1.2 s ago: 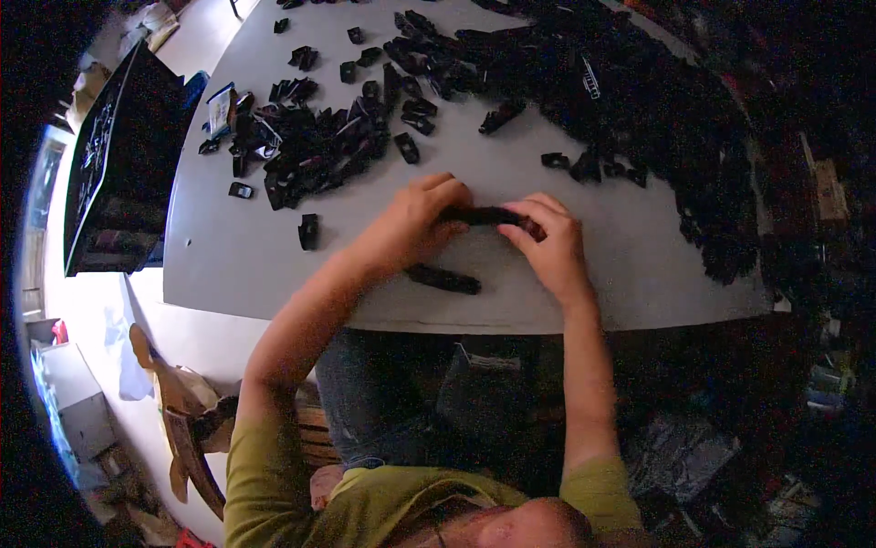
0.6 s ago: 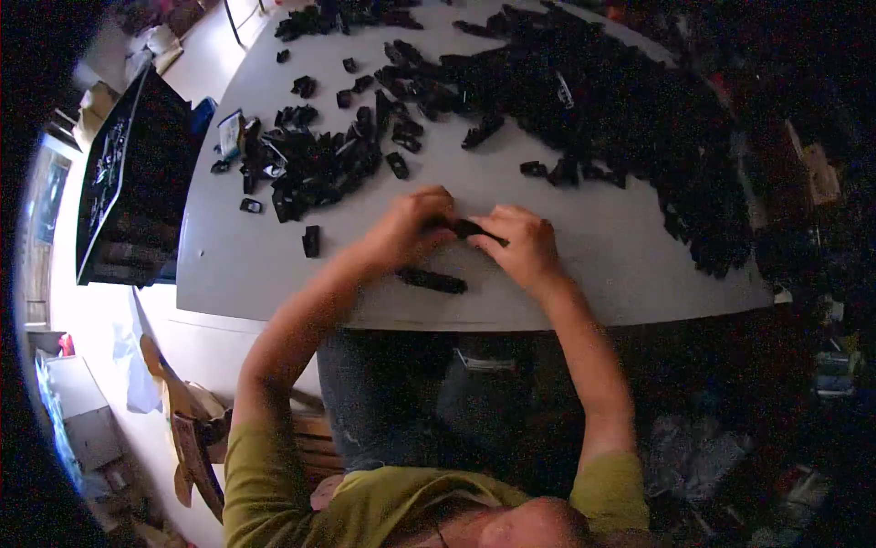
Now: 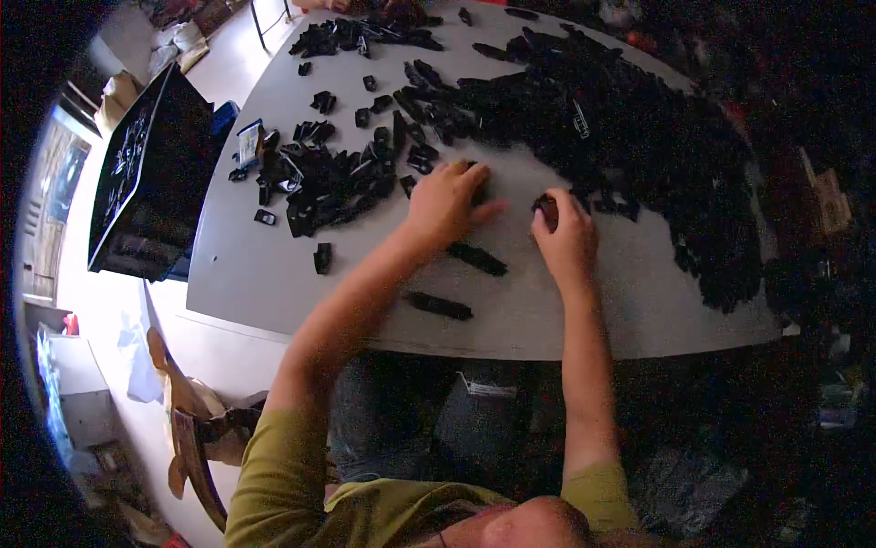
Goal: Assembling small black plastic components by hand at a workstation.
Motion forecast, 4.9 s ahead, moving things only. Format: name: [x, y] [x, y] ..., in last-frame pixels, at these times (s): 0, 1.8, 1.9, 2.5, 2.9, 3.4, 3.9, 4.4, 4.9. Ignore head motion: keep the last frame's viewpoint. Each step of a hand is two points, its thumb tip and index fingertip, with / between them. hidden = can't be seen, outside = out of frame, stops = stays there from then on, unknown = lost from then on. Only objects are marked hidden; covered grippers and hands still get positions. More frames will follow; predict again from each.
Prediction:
long black plastic piece: [478, 181] [488, 250] stops
long black plastic piece: hidden hidden hidden [478, 209] [476, 224] [462, 186] [477, 226] [469, 213] [505, 225]
small black plastic clip: hidden [559, 204] [558, 206] [528, 215] [514, 217] [509, 224] [516, 230] [515, 224] hidden
left hand: [484, 196]/[482, 174] [480, 168]/[493, 145] [472, 164]/[484, 140] [465, 220]/[464, 207] [474, 232]/[482, 212] [466, 194]/[456, 178] [470, 232]/[474, 213] [470, 228]/[474, 210] [494, 231]/[503, 210]
right hand: [541, 214]/[546, 194] [550, 206]/[563, 187] [549, 206]/[562, 188] [532, 217]/[538, 205] [511, 225]/[517, 209] [508, 228]/[512, 207] [513, 235]/[521, 216] [503, 230]/[508, 214] [563, 200]/[572, 185]

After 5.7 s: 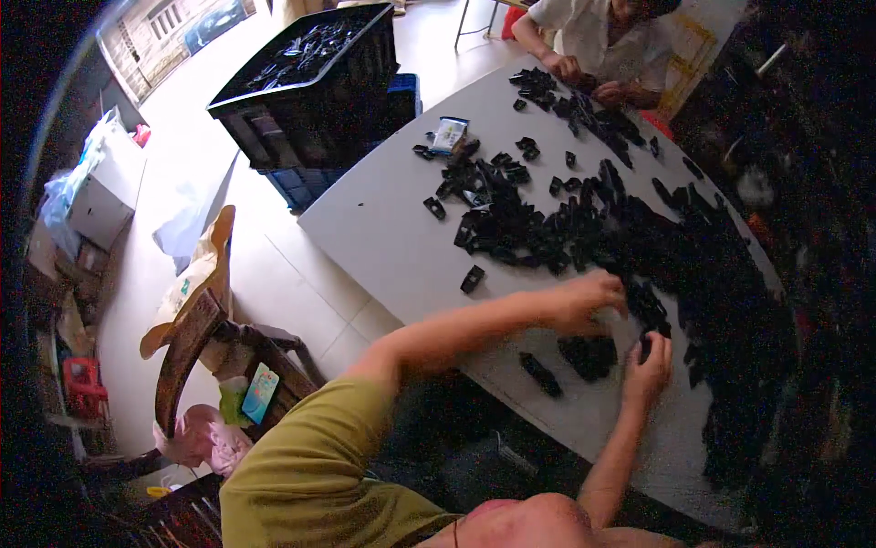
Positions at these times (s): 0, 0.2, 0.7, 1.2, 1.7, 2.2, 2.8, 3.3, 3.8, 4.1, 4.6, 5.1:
small black plastic clip: [645, 345] [646, 337] [641, 343] [629, 327] [624, 337] [627, 336] hidden hidden hidden hidden hidden hidden
long black plastic piece: hidden hidden hidden [648, 308] [626, 297] [619, 313] [621, 312] [618, 315] [620, 321] [622, 325] [617, 336] [617, 336]
small black plastic clip: hidden hidden hidden hidden hidden hidden [641, 341] [628, 342] [630, 346] [620, 346] hidden hidden
small black plastic clip: hidden hidden hidden hidden hidden hidden hidden hidden hidden hidden [638, 331] [660, 331]
left hand: [603, 335]/[620, 319] [648, 437]/[679, 425] [624, 447]/[686, 440] [610, 302]/[633, 289] [598, 295]/[604, 279] [595, 317]/[604, 302] [608, 326]/[618, 312] [599, 328]/[610, 317] [591, 329]/[601, 317] [592, 331]/[603, 319] [621, 308]/[647, 295] [617, 313]/[649, 305]
right hand: [644, 345]/[652, 338] [634, 341]/[642, 335] [626, 330]/[637, 322] [626, 331]/[640, 320] [616, 334]/[631, 327] [622, 331]/[633, 325] [631, 336]/[641, 330] [619, 341]/[629, 331] [618, 345]/[628, 334] [616, 339]/[626, 328] [636, 337]/[651, 323] [667, 337]/[666, 321]

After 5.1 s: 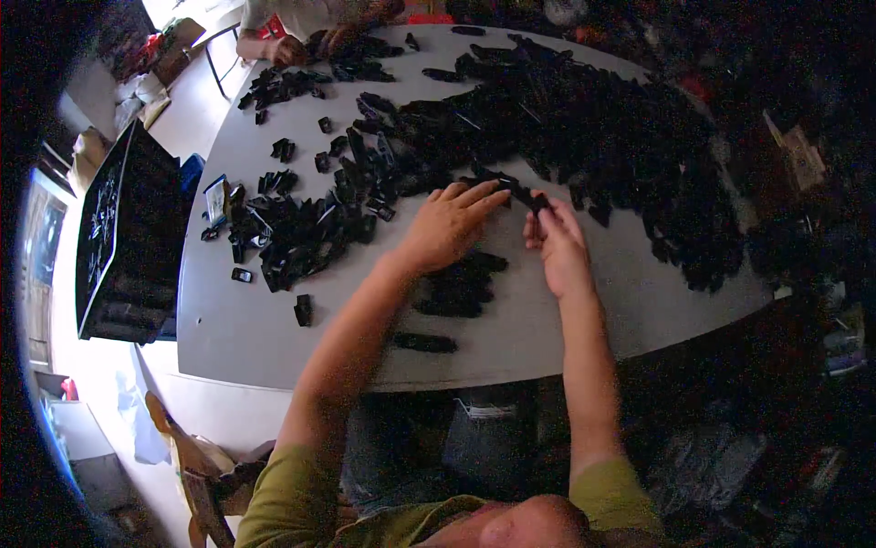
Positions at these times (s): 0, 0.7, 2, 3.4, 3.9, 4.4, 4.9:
small black plastic clip: [538, 205] [514, 235] hidden hidden hidden hidden hidden
long black plastic piece: hidden [472, 229] [529, 314] stops
long black plastic piece: hidden [459, 185] [458, 205] [485, 245] [489, 252] stops
small black plastic clip: hidden [580, 199] [566, 211] hidden hidden hidden hidden
long black plastic piece: hidden [533, 191] [533, 191] [533, 191] [533, 191] [488, 213] [480, 228]
left hand: [480, 223]/[505, 192] [462, 236]/[470, 208] [448, 217]/[451, 201] [474, 249]/[477, 233] [458, 213]/[484, 186] [471, 205]/[485, 188] [477, 239]/[476, 223]
right hand: [548, 207]/[537, 192] [504, 239]/[509, 219] [556, 207]/[566, 205] [551, 215]/[555, 193] [512, 223]/[509, 208] [522, 226]/[531, 213] [502, 242]/[505, 222]

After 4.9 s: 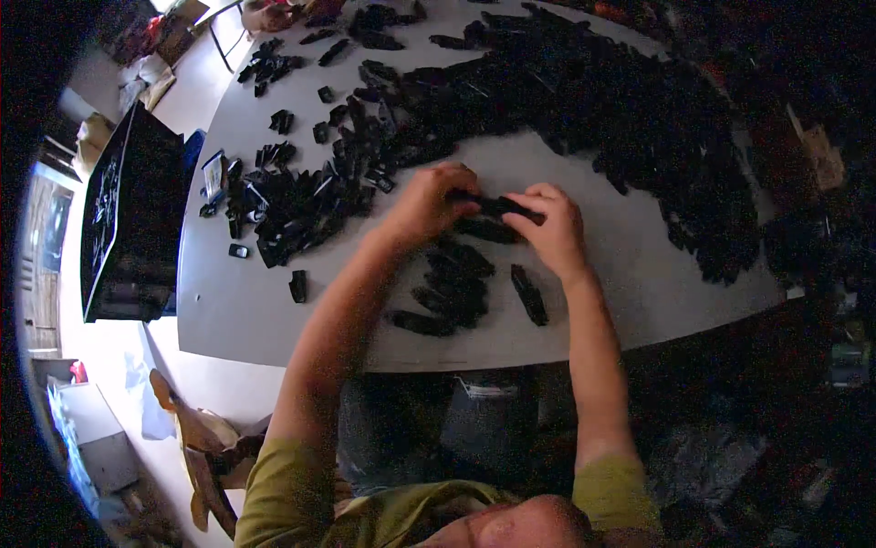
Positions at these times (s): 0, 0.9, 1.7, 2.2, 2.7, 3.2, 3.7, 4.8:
small black plastic clip: [298, 285] [298, 285] [409, 204] [435, 216] hidden hidden hidden hidden
small black plastic clip: hidden hidden hidden hidden hidden hidden [493, 272] [545, 289]
left hand: [475, 213]/[474, 197] [398, 348]/[393, 318] [378, 221]/[386, 197] [395, 209]/[404, 189] [453, 264]/[473, 240] [424, 328]/[441, 310] [412, 256]/[419, 232] [408, 316]/[404, 292]
right hand: [502, 217]/[505, 197] [470, 398]/[466, 368] [624, 213]/[654, 192] [596, 138]/[626, 116] [488, 168]/[509, 131] [448, 203]/[459, 159] [485, 288]/[493, 268] [540, 285]/[538, 272]

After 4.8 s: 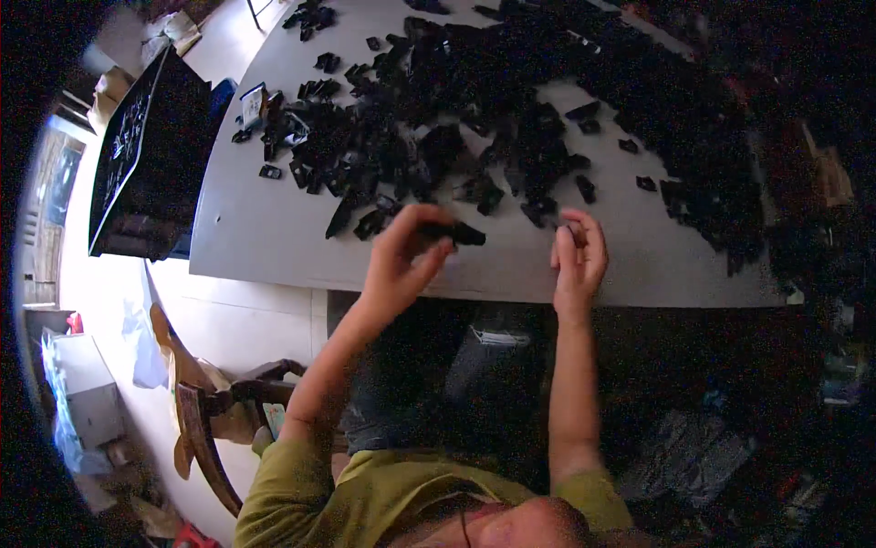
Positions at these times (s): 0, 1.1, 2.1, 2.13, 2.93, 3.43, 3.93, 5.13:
long black plastic piece: [452, 232] [454, 273] [451, 290] [451, 290] [451, 290] hidden hidden hidden
small black plastic clip: [569, 233] [505, 273] hidden hidden hidden hidden hidden hidden
small black plastic clip: hidden [535, 216] [545, 218] [545, 219] [564, 220] [532, 252] [497, 270] hidden
long black plastic piece: hidden [401, 212] [401, 212] [401, 212] [437, 239] [458, 255] [462, 271] [452, 272]
left hand: [442, 238]/[442, 213] [437, 291]/[450, 266] [427, 278]/[440, 254] [417, 262]/[429, 237] [412, 219]/[423, 202] [438, 285]/[453, 261] [437, 281]/[448, 262] [430, 229]/[431, 203]
right hand: [565, 228]/[564, 217] [485, 265]/[491, 257] [536, 229]/[545, 209] [538, 227]/[547, 209] [559, 222]/[571, 213] [517, 257]/[533, 239] [491, 288]/[490, 257] [555, 227]/[550, 203]

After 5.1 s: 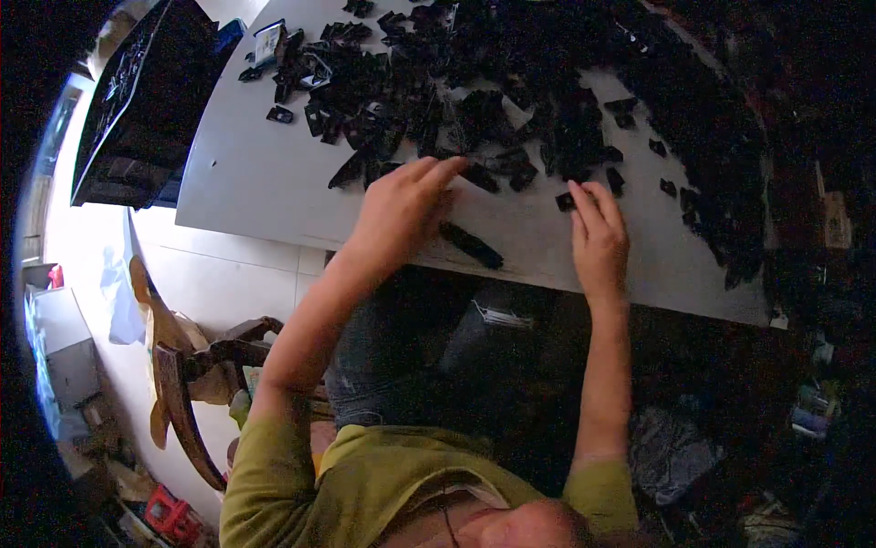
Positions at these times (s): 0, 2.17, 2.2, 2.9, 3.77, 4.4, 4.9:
small black plastic clip: hidden [514, 151] [515, 147] [552, 211] [504, 241] hidden hidden
long black plastic piece: hidden hidden hidden [430, 211] [467, 236] [460, 293] hidden
left hand: [453, 196]/[457, 168] [485, 222]/[492, 206] [486, 222]/[494, 206] [443, 251]/[452, 222] [457, 239]/[464, 219] [452, 316]/[460, 295] [410, 198]/[419, 172]
right hand: [577, 211]/[575, 187] [505, 152]/[514, 132] [506, 147]/[516, 128] [534, 205]/[547, 195] [492, 249]/[495, 219] [432, 233]/[424, 186] [479, 227]/[463, 194]

